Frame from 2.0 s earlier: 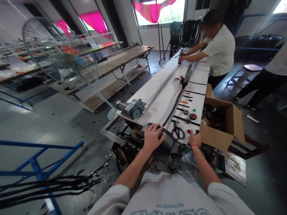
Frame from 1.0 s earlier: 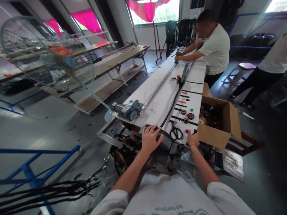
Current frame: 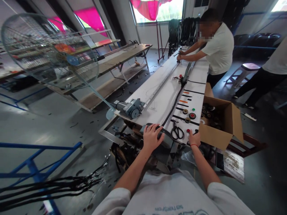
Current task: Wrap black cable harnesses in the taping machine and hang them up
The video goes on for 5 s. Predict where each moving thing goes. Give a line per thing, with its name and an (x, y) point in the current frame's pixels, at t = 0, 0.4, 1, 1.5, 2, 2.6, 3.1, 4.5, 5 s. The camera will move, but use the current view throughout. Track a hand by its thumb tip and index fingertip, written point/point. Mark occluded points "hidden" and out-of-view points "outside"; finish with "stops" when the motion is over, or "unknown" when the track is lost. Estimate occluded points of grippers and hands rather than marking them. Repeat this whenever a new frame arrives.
left hand: (162, 133)/(163, 128) (162, 133)/(163, 128) (162, 133)/(163, 128) (162, 133)/(163, 128) (162, 133)/(161, 123) (161, 132)/(162, 126) (161, 132)/(161, 125) (148, 155)/(149, 159) unknown
right hand: (191, 130)/(196, 133) (191, 130)/(197, 133) (191, 130)/(197, 132) (191, 130)/(197, 133) (191, 130)/(197, 132) (191, 130)/(197, 133) (191, 130)/(196, 133) (191, 130)/(196, 132) (190, 134)/(192, 141)

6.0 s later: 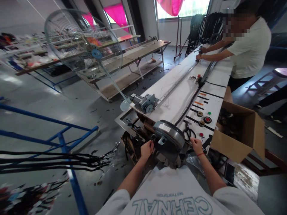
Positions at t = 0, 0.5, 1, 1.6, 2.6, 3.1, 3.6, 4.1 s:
left hand: (152, 142)/(153, 146) (152, 142)/(152, 146) (153, 148)/(154, 148) (157, 159)/(156, 161) (153, 160)/(153, 164) (160, 152)/(159, 155) (156, 162)/(155, 163) (148, 169)/(149, 171)
right hand: (190, 138)/(195, 144) (190, 138)/(195, 145) (203, 138)/(209, 135) (201, 133)/(210, 138) stops

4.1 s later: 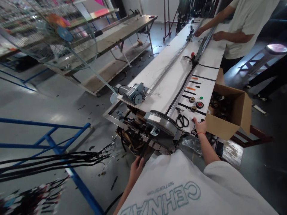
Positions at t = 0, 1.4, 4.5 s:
left hand: (143, 158)/(144, 159) (146, 135)/(142, 129) (151, 141)/(154, 145)

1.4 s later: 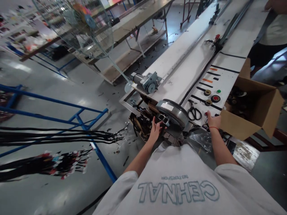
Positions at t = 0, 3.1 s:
left hand: (159, 122)/(155, 116) (163, 128)/(165, 133)

